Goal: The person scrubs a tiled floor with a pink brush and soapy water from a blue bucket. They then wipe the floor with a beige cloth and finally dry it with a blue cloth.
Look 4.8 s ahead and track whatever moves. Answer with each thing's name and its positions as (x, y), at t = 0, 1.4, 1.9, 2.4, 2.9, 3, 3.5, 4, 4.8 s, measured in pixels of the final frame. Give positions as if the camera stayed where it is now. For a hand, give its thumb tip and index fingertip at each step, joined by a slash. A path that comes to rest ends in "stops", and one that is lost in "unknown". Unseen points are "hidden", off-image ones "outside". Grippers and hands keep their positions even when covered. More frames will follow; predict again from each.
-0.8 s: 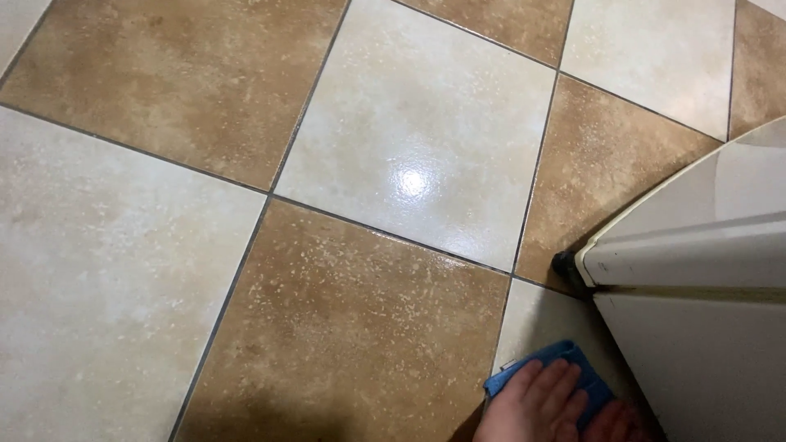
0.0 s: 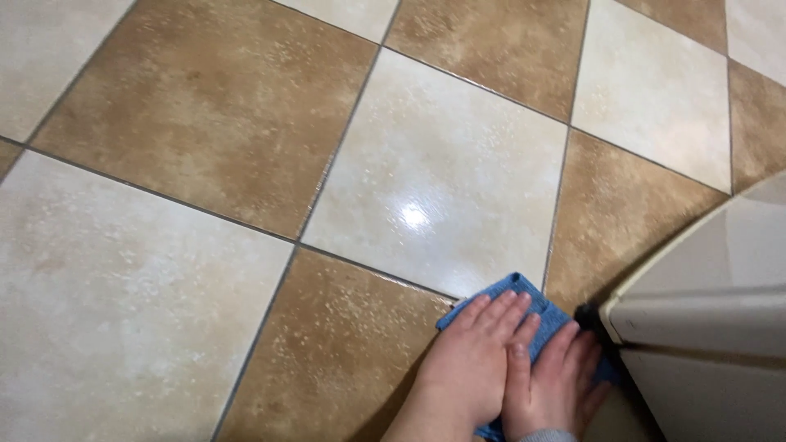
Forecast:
blue cloth: (526, 350) (88, 115) (207, 39) (337, 82) (306, 160) (296, 182) (166, 262) outside outside
left hand: (518, 361)/(536, 315) (118, 134)/(68, 81) (207, 39)/outside (330, 80)/(328, 44) (308, 167)/(298, 118) (295, 186)/(286, 136) (163, 279)/(130, 220) outside outside
right hand: (516, 344)/(572, 326) (44, 102)/(79, 44) (182, 11)/outside (326, 59)/(354, 29) (293, 145)/(329, 106) (283, 166)/(321, 124) (143, 257)/(186, 192) outside outside

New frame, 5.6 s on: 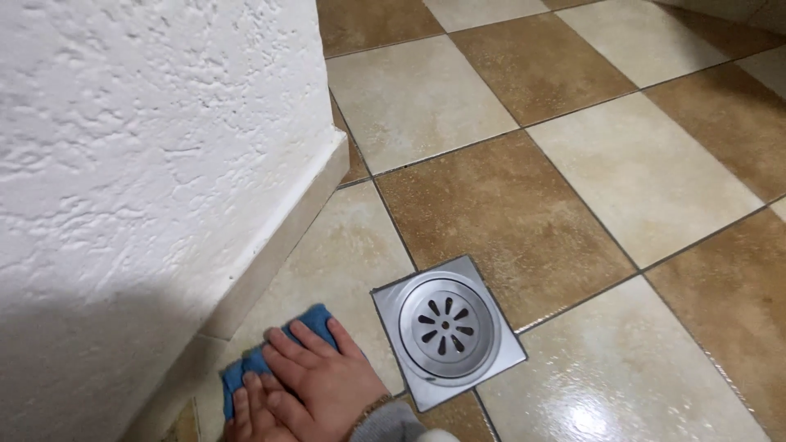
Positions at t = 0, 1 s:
blue cloth: (285, 374) outside
left hand: (280, 394)/(267, 375) outside
right hand: (272, 397)/(263, 352) outside

